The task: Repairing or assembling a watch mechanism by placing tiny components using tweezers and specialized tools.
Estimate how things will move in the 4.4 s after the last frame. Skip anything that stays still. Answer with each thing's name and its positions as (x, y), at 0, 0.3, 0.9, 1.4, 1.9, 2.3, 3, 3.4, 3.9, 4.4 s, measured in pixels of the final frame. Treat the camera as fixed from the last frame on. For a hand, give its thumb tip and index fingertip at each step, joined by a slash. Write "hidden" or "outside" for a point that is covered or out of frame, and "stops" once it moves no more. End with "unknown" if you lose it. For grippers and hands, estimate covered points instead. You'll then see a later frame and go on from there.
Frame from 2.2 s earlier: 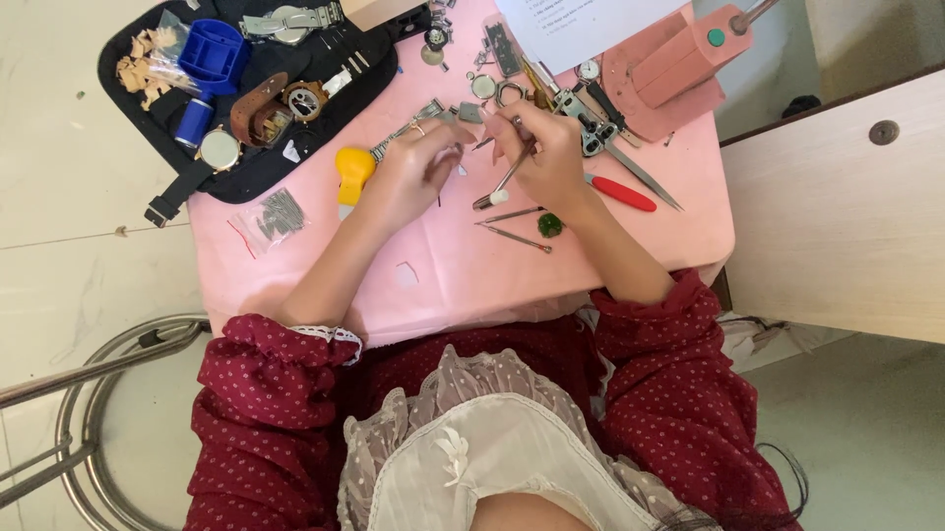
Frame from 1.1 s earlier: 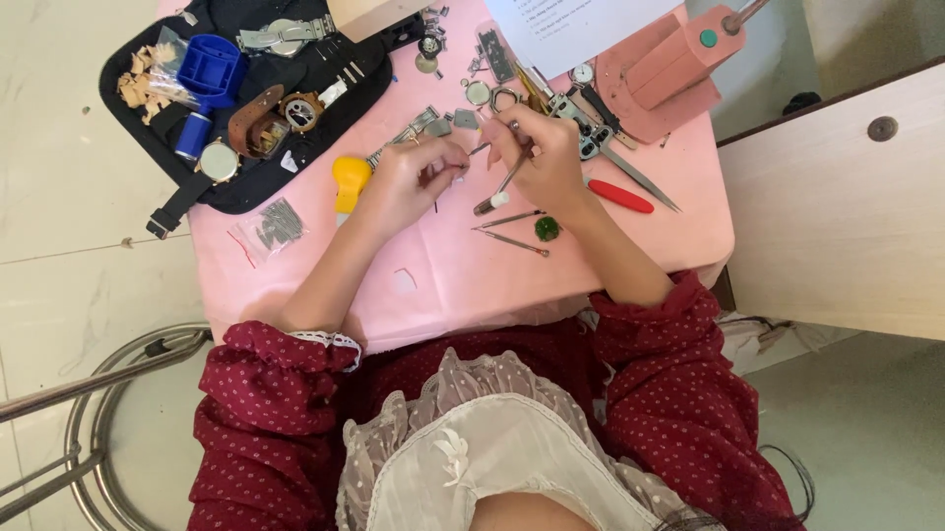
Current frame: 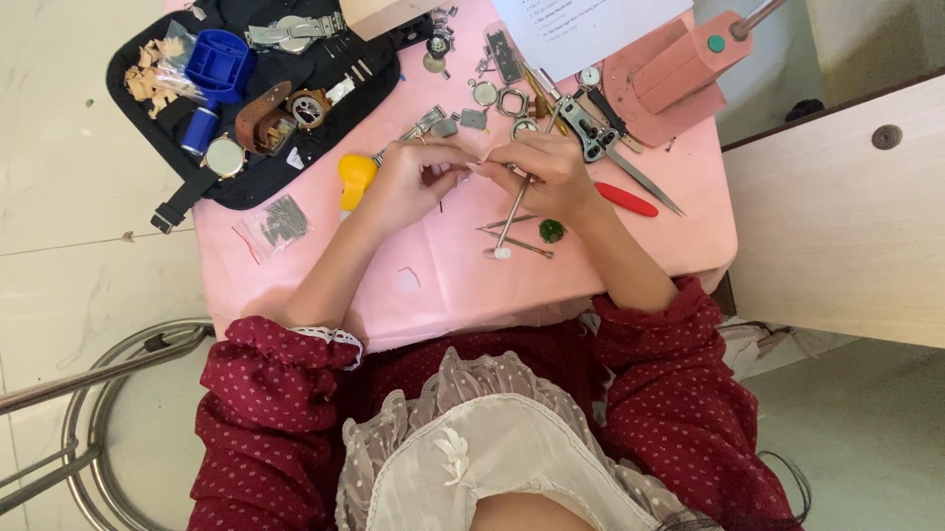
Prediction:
left hand: (459, 176)/(471, 169) (459, 177)/(471, 169) (462, 178)/(472, 171) (463, 178)/(471, 169) (464, 175)/(478, 169) (470, 175)/(479, 168) (476, 165)/(475, 169) (473, 164)/(477, 165) (468, 173)/(477, 166) (467, 174)/(482, 162)
right hand: (479, 161)/(488, 167) (475, 161)/(484, 164) (479, 154)/(483, 162) (481, 150)/(485, 161) (486, 146)/(488, 163) (481, 145)/(485, 164) (478, 144)/(486, 163) (481, 143)/(487, 160) (488, 141)/(494, 158) (491, 137)/(493, 156)

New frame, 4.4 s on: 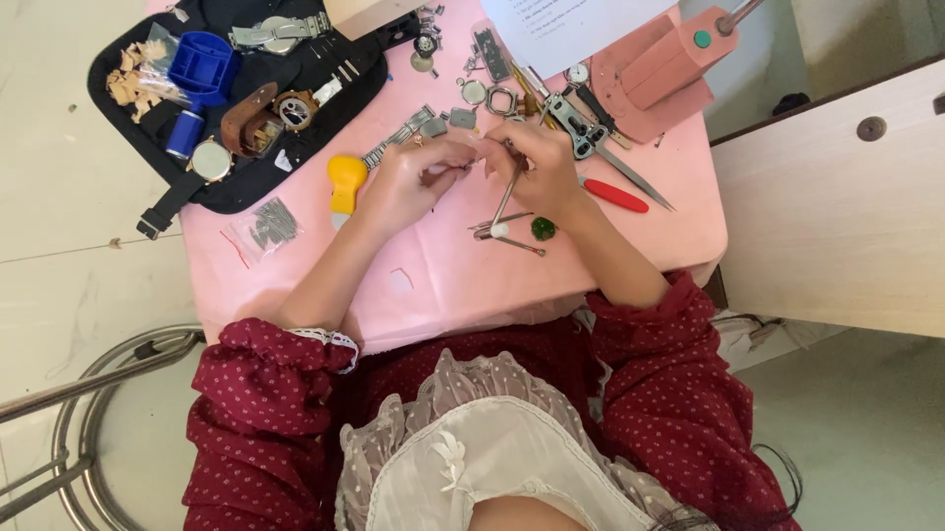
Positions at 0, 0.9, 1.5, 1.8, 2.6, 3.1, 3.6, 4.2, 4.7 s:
small watchmaker's hammer with white tip: (511, 184) (511, 176) (516, 167) (516, 164) (498, 182) (491, 189) (490, 189) (542, 148) (553, 126)
right hand: (481, 135)/(483, 154) (484, 127)/(486, 152) (482, 124)/(484, 149) (479, 124)/(482, 151) (471, 131)/(480, 162) (468, 139)/(480, 163) (469, 143)/(480, 162) (529, 187)/(519, 146) (554, 102)/(552, 132)

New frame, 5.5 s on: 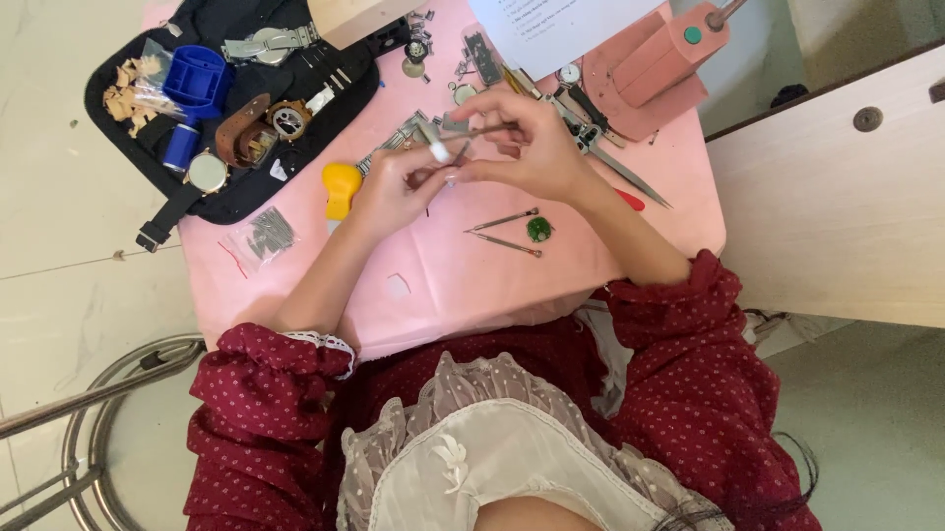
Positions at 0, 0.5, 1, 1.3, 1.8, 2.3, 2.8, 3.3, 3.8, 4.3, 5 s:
small watchmaker's hammer with white tip: (481, 133) (473, 139) (480, 130) (488, 124) (479, 131) (482, 130) (479, 132) (479, 133) (501, 111) (492, 123) (479, 155)
thin metal pin punch: (462, 150) (475, 127) (468, 142) (474, 138) (467, 145) (472, 143) (469, 147) (471, 141) (474, 134) (472, 147) (464, 156)
left hand: (453, 168)/(466, 142) (465, 188)/(458, 160) (447, 176)/(452, 167) (449, 156)/(442, 147) (450, 165)/(438, 165) (440, 165)/(439, 159) (451, 168)/(454, 165) (441, 161)/(441, 160) (450, 165)/(454, 162) (451, 163)/(455, 164) (449, 157)/(443, 166)
right hand: (454, 176)/(454, 119) (458, 152)/(454, 141) (486, 133)/(473, 131) (486, 120)/(478, 117) (478, 136)/(474, 128) (477, 134)/(475, 126) (472, 136)/(473, 129) (472, 138)/(471, 131) (483, 119)/(488, 133) (487, 129)/(485, 130) (472, 141)/(466, 144)

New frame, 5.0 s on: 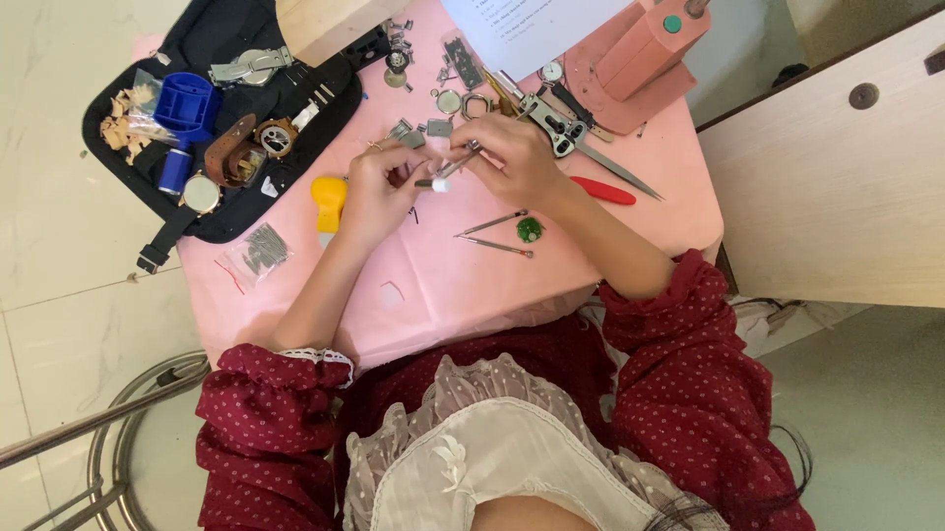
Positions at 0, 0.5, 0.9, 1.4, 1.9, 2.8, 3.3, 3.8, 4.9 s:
small watchmaker's hammer with white tip: (462, 161) (469, 186) (479, 182) (481, 190) (478, 207) (482, 201) stops
small metal watch band link: (430, 164) (433, 166) (435, 168) (434, 172) (435, 176) (434, 173) (435, 172) (434, 178) (446, 180)
left hand: (435, 164)/(430, 173) (433, 170)/(429, 177) (432, 172)/(431, 179) (434, 175)/(434, 179) (434, 174)/(434, 177) (436, 171)/(439, 177) (433, 174)/(433, 176) (435, 172)/(435, 181) (444, 189)/(446, 180)
right hand: (454, 148)/(449, 151) (440, 164)/(446, 163) (443, 165)/(447, 161) (443, 179)/(447, 176) (439, 188)/(443, 189) (445, 168)/(444, 170) (447, 167)/(447, 170) (450, 154)/(451, 163) (451, 162)/(453, 168)

